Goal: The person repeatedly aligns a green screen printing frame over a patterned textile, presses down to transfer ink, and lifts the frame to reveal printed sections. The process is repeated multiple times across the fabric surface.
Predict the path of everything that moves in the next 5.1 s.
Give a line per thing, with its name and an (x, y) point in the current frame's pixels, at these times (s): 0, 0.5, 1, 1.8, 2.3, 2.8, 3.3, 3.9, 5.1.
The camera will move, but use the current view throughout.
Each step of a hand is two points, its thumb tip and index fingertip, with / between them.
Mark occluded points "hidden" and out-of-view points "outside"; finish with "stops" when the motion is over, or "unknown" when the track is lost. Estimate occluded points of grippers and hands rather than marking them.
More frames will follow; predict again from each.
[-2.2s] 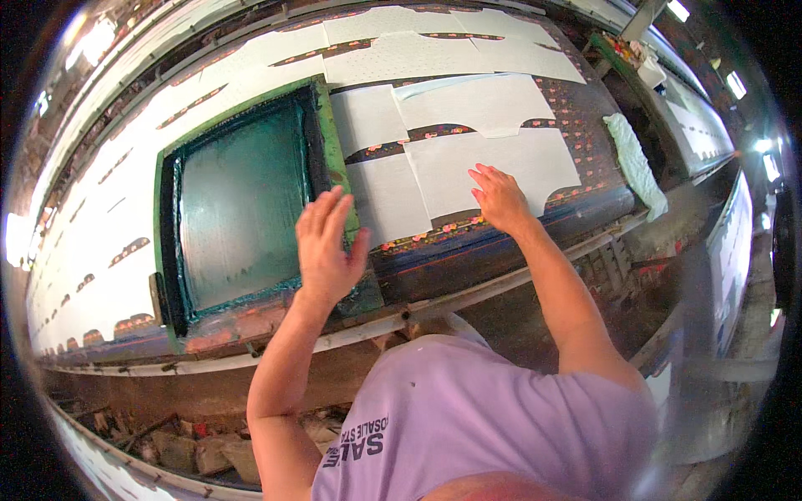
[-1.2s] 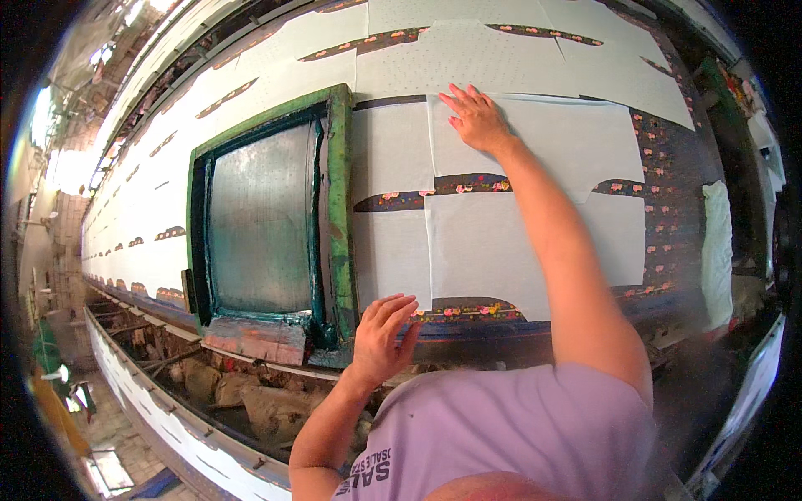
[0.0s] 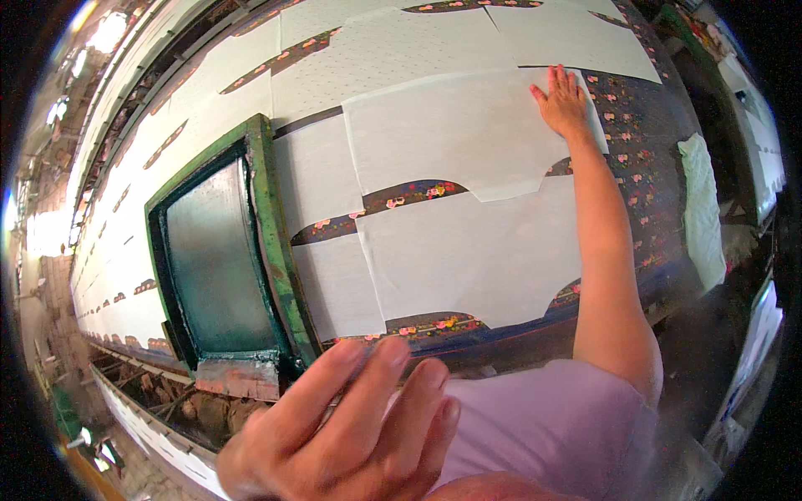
green screen printing frame: (219, 261) (219, 261) (219, 261) (226, 281) (234, 269) (238, 268) (358, 232) (465, 210) (474, 217)
wooden squeegee: (237, 377) (237, 377) (237, 377) (237, 377) (237, 377) (237, 377) (237, 377) (237, 377) (507, 308)
left hand: (431, 421)/(436, 400) (292, 483)/(299, 485) (247, 458)/(230, 457) (166, 319)/(163, 319) (168, 302)/(182, 312) (156, 300)/(178, 306) (195, 289)/(229, 288) (276, 288)/(301, 308) (324, 265)/(334, 275)
right hand: (529, 86)/(552, 65) (448, 173)/(458, 126) (457, 156)/(456, 118) (333, 311)/(335, 280) (327, 310)/(331, 279) (344, 300)/(342, 267) (535, 248)/(548, 210) (605, 242)/(617, 210) (511, 332)/(492, 319)

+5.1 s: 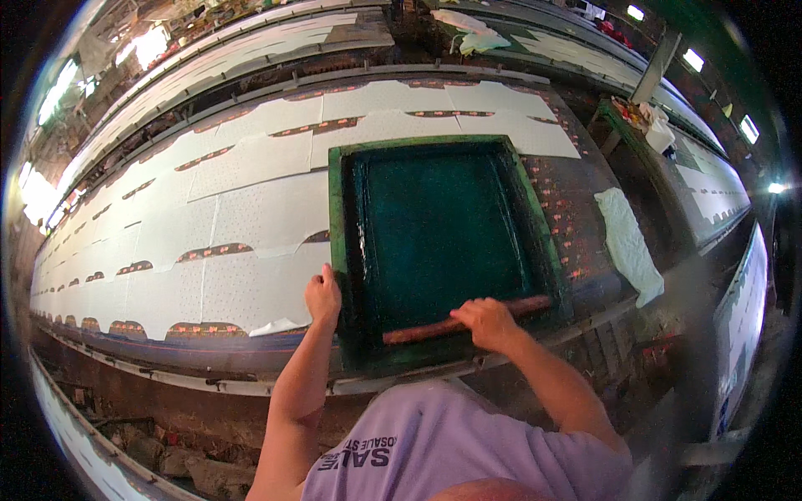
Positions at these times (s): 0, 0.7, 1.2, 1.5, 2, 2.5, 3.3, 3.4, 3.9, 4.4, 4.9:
wooden squeegee: (466, 322) (463, 313) (439, 203) (429, 167) (428, 156) (431, 174) (470, 321) (470, 325) (472, 333) (470, 337) (482, 332)
left hand: (326, 263)/(327, 284) (329, 264)/(327, 274) (322, 274)/(321, 280) (317, 279)/(315, 285) (316, 285)/(313, 291) (313, 278)/(309, 281) (270, 347)/(276, 341) (269, 346)/(274, 339) (280, 348)/(279, 336) (320, 282)/(314, 276) (302, 272)/(305, 291)
right hand: (471, 325)/(454, 314) (463, 311)/(447, 300) (438, 202)/(425, 195) (430, 165)/(417, 160) (434, 153)/(417, 148) (437, 173)/(421, 169) (484, 319)/(465, 312) (481, 326)/(465, 315) (472, 344)/(462, 320) (479, 328)/(477, 309) (551, 251)/(547, 236)

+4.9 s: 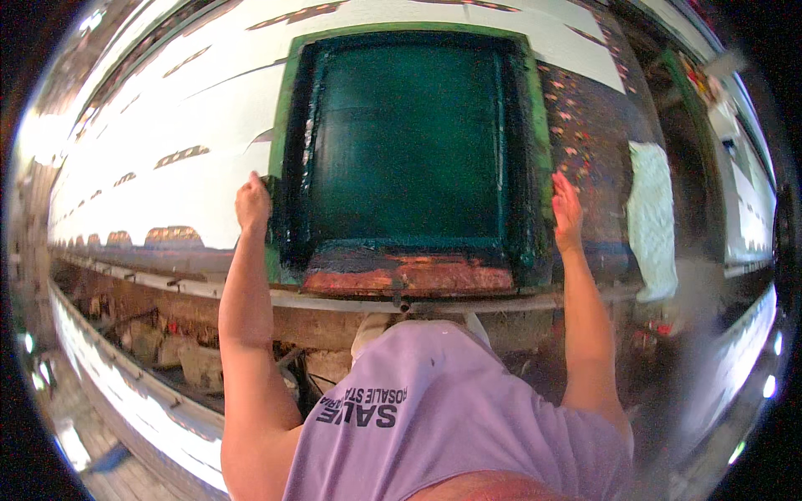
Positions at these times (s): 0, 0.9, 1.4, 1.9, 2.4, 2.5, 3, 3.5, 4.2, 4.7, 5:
green screen printing frame: (409, 153) (418, 149) (377, 170) (257, 353) (246, 438) (255, 456) outside outside outside (521, 494) (520, 494)
left hand: (254, 172)/(262, 189) (252, 147)/(265, 174) (204, 282)/(235, 283) (219, 461)/(230, 432) outside/(291, 495) outside outside outside (593, 479)/(590, 467) (595, 469)/(589, 461) (595, 462)/(589, 454)
right hand: (554, 194)/(557, 173) (634, 167)/(608, 141) (589, 93)/(562, 68) (440, 34)/(363, 54) (125, 206)/(121, 221) (113, 250)/(114, 274) (125, 415)/(146, 440) outside outside outside outside

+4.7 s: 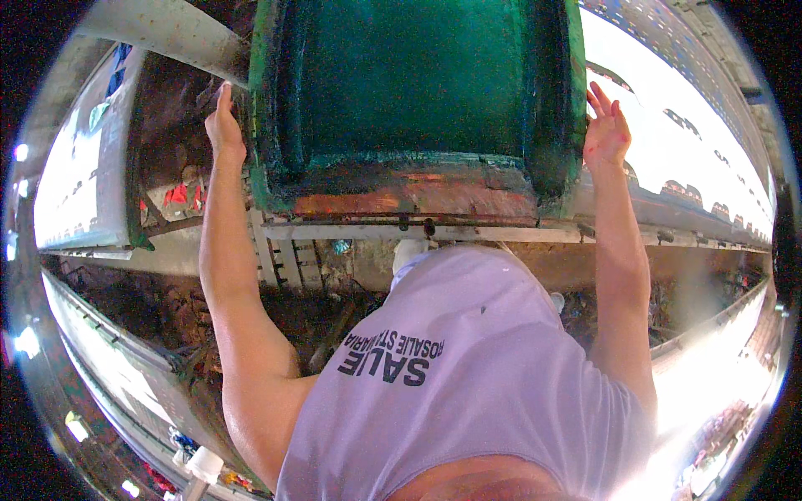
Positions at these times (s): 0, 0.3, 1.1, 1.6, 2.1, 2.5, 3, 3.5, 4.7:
wooden squeegee: (417, 198) (417, 198) (417, 198) (419, 196) (443, 164) (443, 190) (432, 47) outside (444, 64)
left hand: (224, 85)/(236, 91) (229, 99)/(243, 109) (253, 94)/(258, 120) (255, 93)/(257, 109) (273, 89)/(274, 93) (275, 93)/(277, 94) (268, 103)/(266, 105) (260, 111)/(258, 115) (267, 94)/(272, 108)
right hand: (618, 99)/(590, 82) (611, 97)/(583, 82) (561, 136)/(566, 115) (451, 210)/(431, 189) (452, 173)/(439, 158) (450, 189)/(428, 167) (433, 47)/(417, 35) outside (442, 67)/(434, 56)

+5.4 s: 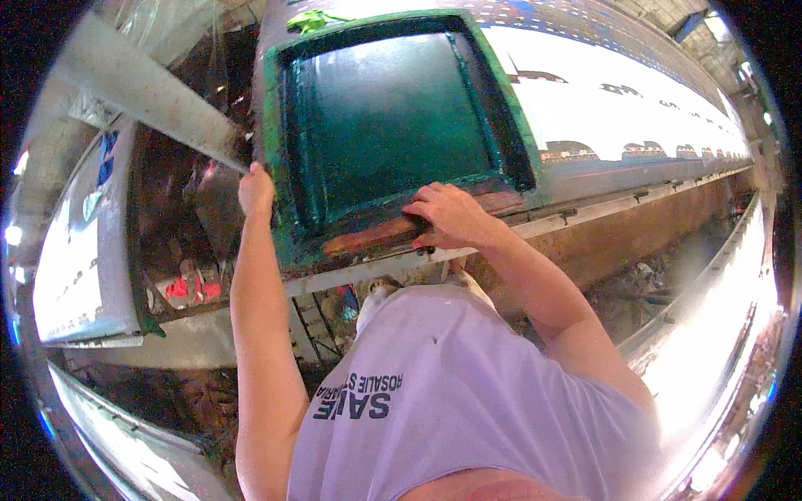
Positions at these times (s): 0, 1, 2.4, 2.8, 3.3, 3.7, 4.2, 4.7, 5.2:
green screen printing frame: (395, 128) (404, 123) (591, 99) (599, 103) (580, 114) (590, 115) (594, 119) (589, 116) (581, 112)
wooden squeegee: (424, 223) (614, 188) (614, 188) (614, 188) (614, 188) (621, 176) (622, 180) (585, 101) (556, 37)
left hand: (256, 160)/(261, 178) (250, 165)/(259, 190) (478, 91)/(492, 114) (507, 103)/(514, 122) (508, 105)/(513, 130) (519, 105)/(509, 129) (529, 104)/(513, 114) (522, 111)/(508, 120) (516, 119)/(502, 128)
right hand: (420, 242)/(412, 211) (522, 157)/(531, 128) (645, 144)/(646, 124) (647, 148)/(648, 129) (648, 168)/(648, 152) (637, 177)/(628, 164) (632, 178)/(623, 168) (594, 104)/(585, 93) (564, 41)/(552, 33)

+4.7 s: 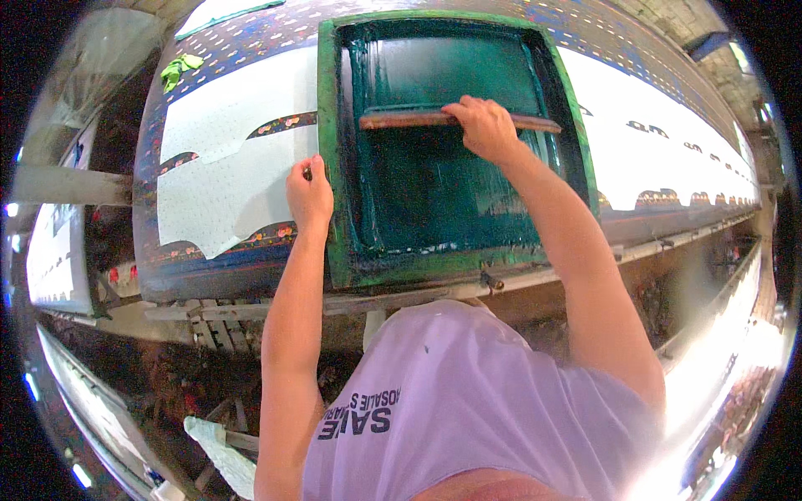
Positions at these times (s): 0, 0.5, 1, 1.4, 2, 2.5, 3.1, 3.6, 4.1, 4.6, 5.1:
green screen printing frame: (454, 144) (447, 136) (449, 138) (451, 144) (461, 145) (455, 137) (468, 136) (478, 128) (571, 123) (635, 140) (646, 145)
wooden squeegee: (461, 120) (447, 31) (452, 30) (461, 83) (485, 203) (450, 237) (592, 231) stops
left hand: (316, 156)/(313, 164) (301, 171)/(296, 178) (300, 175)/(296, 182) (303, 161)/(301, 171) (319, 149)/(313, 153) (295, 152)/(289, 160) (283, 163)/(278, 180) (274, 153)/(295, 182) (356, 102)/(393, 131) (528, 115)/(532, 138) (575, 137)/(570, 154)
right hand: (466, 125)/(449, 110) (450, 33)/(434, 24) (455, 29)/(443, 22) (467, 83)/(454, 74) (492, 228)/(481, 218) (498, 282)/(495, 251) (569, 194)/(581, 168) (583, 187)/(592, 159) (639, 176)/(643, 155) (671, 188)/(675, 169) (675, 192)/(680, 176)

